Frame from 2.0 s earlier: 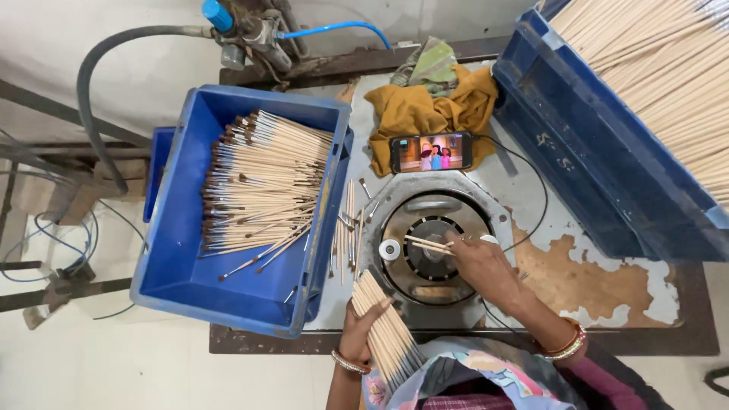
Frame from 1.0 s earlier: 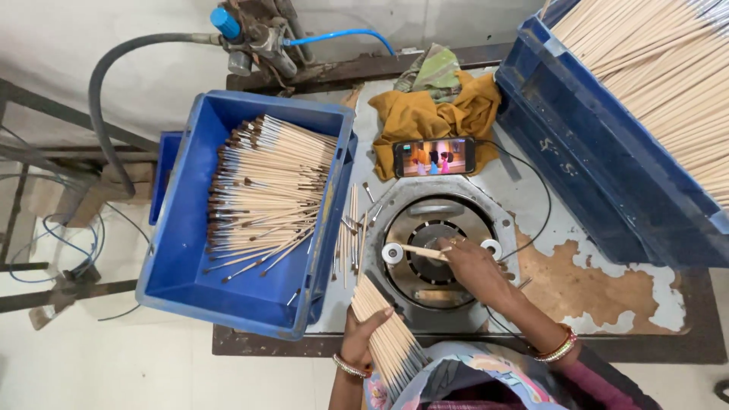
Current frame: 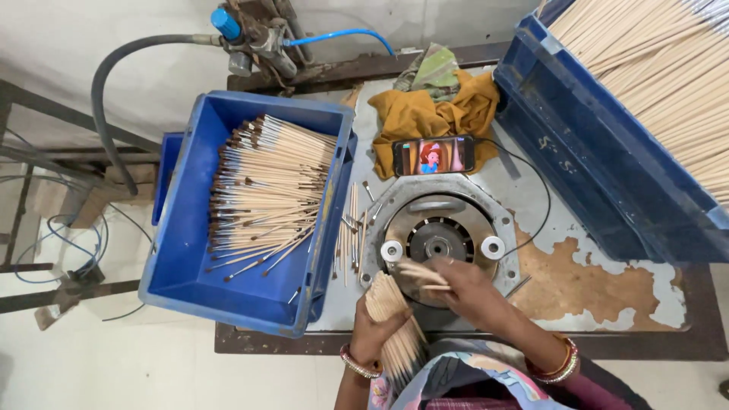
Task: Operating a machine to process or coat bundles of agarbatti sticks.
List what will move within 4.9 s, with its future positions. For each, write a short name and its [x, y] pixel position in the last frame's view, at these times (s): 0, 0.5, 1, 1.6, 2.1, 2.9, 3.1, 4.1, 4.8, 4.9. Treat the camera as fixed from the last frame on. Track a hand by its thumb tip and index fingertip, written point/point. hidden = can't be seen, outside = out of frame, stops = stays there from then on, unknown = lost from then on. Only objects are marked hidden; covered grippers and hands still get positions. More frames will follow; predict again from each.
small bunch of wooden brushes: [439, 280] [441, 251] [439, 285] [446, 272] [444, 250] [445, 255] [440, 258] [477, 259] [446, 258] [436, 282]
left hand: [409, 314]/[400, 290] [388, 307]/[386, 299] [412, 307]/[402, 285] [407, 311]/[397, 290] [391, 306]/[389, 297] [392, 305]/[391, 294] [394, 307]/[389, 296] [397, 305]/[386, 288] [395, 311]/[387, 297] [408, 315]/[397, 290]
right hand: [435, 288]/[428, 271] [453, 256]/[444, 240] [448, 293]/[443, 276] [442, 279]/[434, 258] [458, 257]/[448, 235] [462, 259]/[449, 242] [456, 259]/[445, 240] [473, 270]/[469, 250] [451, 267]/[440, 243] [438, 285]/[431, 260]

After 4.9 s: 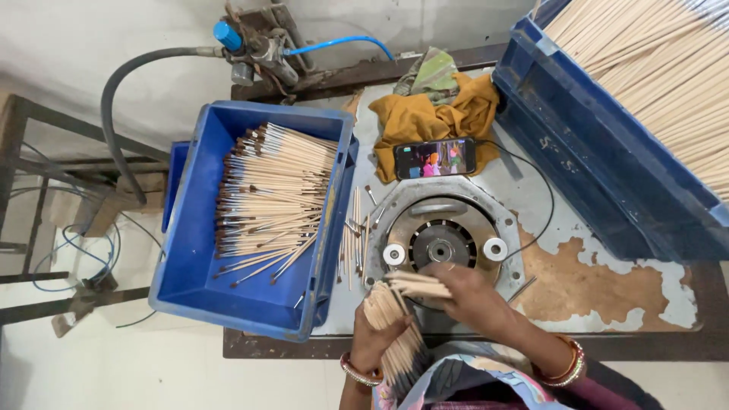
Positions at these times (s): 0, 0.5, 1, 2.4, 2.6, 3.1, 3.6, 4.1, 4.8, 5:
small bunch of wooden brushes: [436, 288] [446, 254] [449, 296] [471, 264] [445, 261] [436, 310] [445, 262] [462, 255] [451, 296] [452, 263]
left hand: [410, 321]/[399, 297] [398, 320]/[392, 308] [419, 318]/[412, 298] [394, 305]/[390, 297] [389, 307]/[392, 301] [420, 323]/[412, 295] [396, 313]/[393, 304] [404, 308]/[397, 297] [421, 311]/[411, 287] [406, 306]/[401, 295]
right hand: [438, 291]/[431, 266] [462, 259]/[450, 242] [451, 306]/[442, 290] [472, 275]/[468, 250] [457, 265]/[448, 249] [441, 313]/[432, 296] [456, 262]/[446, 243] [462, 275]/[454, 256] [448, 303]/[439, 286] [464, 264]/[452, 245]

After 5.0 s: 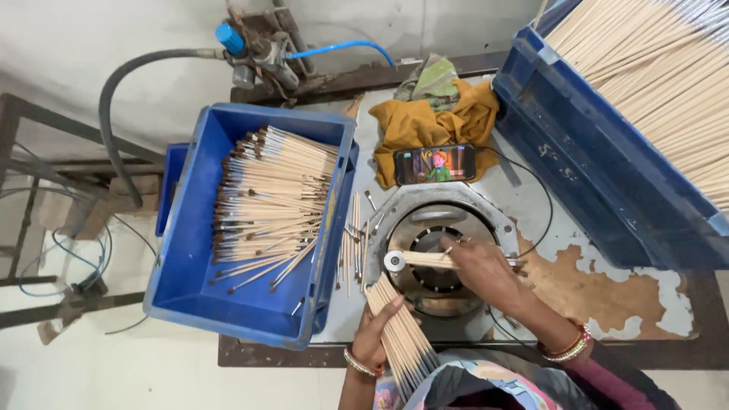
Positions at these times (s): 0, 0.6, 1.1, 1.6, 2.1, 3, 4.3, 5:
large bundle of wooden brushes: [401, 336] [401, 327] [392, 335] [395, 322] [395, 328] [398, 325] [380, 298] [392, 308]
small bunch of wooden brushes: [448, 261] [440, 304] [443, 261] [457, 254] [440, 282] [432, 288] [507, 276] hidden
left hand: [401, 304]/[396, 293] [418, 315]/[408, 290] [399, 315]/[395, 303] [402, 307]/[397, 292] [408, 315]/[399, 293] [413, 310]/[405, 290] [385, 298]/[378, 284] [395, 295]/[391, 288]
right hand: [459, 262]/[448, 242] [438, 307]/[433, 292] [453, 265]/[442, 245] [462, 266]/[452, 247] [433, 285]/[428, 261] [437, 289]/[429, 266] [494, 295]/[487, 282] [661, 125]/[659, 106]

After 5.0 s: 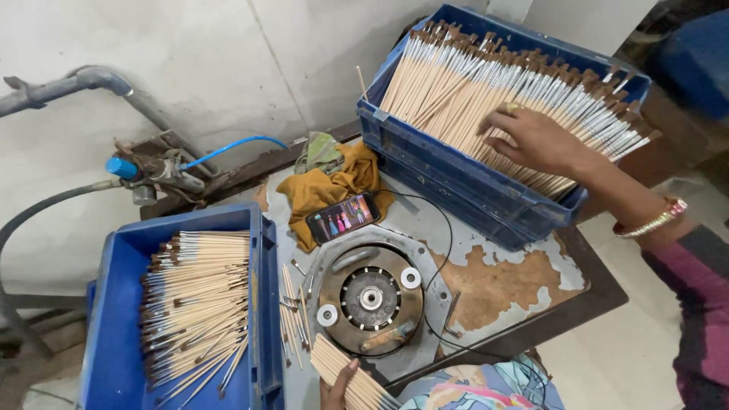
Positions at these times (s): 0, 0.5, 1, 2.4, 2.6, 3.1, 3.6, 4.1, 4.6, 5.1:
large bundle of wooden brushes: [353, 378] [347, 382] [342, 386] [346, 400] [343, 405] [350, 394] outside [347, 398] [349, 393] [346, 402]
small bunch of wooden brushes: hidden hidden hidden [398, 286] [382, 295] [365, 338] [369, 304] [372, 296] [363, 332] [375, 303]
right hand: [487, 153]/[482, 140] [406, 117]/[387, 98] [398, 120]/[386, 103] [402, 287]/[398, 286] [373, 303]/[378, 297] [369, 349]/[366, 339] [376, 309]/[370, 301] [390, 299]/[374, 288] [360, 343]/[352, 327] [389, 303]/[373, 287]

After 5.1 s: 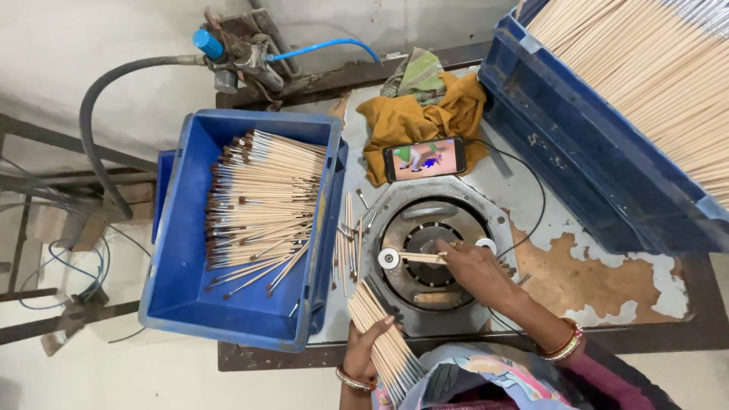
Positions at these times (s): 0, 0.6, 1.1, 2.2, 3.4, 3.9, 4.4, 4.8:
large bundle of wooden brushes: [385, 339] [390, 328] [392, 338] [394, 332] [389, 338] [403, 343] [394, 328] [384, 343]
small bunch of wooden brushes: [439, 259] [467, 257] [440, 270] [463, 275] [435, 258] [436, 302] [486, 287] [434, 262]
left hand: [388, 320]/[385, 311] [396, 305]/[392, 301] [406, 327]/[395, 305] [404, 318]/[402, 308] [389, 320]/[387, 311] [420, 342]/[412, 306] [406, 318]/[399, 303] [387, 325]/[385, 313]
right hand: [453, 263]/[440, 242] [464, 264]/[456, 248] [437, 278]/[433, 264] [459, 292]/[443, 270] [446, 258]/[435, 242] [440, 316]/[433, 297] [483, 292]/[469, 277] [447, 264]/[437, 245]

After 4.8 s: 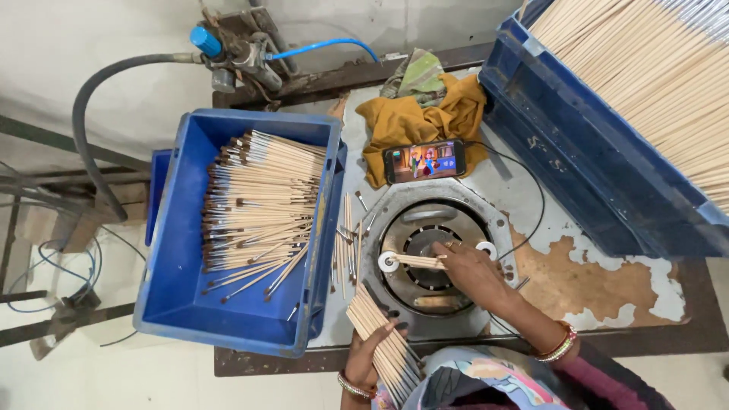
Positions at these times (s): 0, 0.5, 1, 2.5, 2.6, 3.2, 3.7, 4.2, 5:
large bundle of wooden brushes: [384, 344] [394, 337] [387, 341] [391, 333] [393, 337] [399, 346] [388, 347] [392, 337] [398, 328]
small bunch of wooden brushes: [435, 263] [457, 284] [436, 265] [473, 263] [445, 260] [433, 316] [439, 270] [462, 266] [480, 277]
left hand: [387, 326]/[385, 314] [409, 329]/[402, 312] [395, 325]/[393, 318] [400, 316]/[397, 308] [402, 319]/[397, 311] [421, 341]/[416, 315] [395, 328]/[392, 320] [397, 310]/[394, 303] [404, 312]/[402, 302]
right hand: [448, 266]/[439, 246] [456, 300]/[452, 287] [445, 272]/[434, 256] [468, 280]/[462, 256] [459, 270]/[448, 245] [437, 320]/[426, 305] [449, 264]/[438, 247] [459, 279]/[454, 259] [461, 295]/[451, 274]

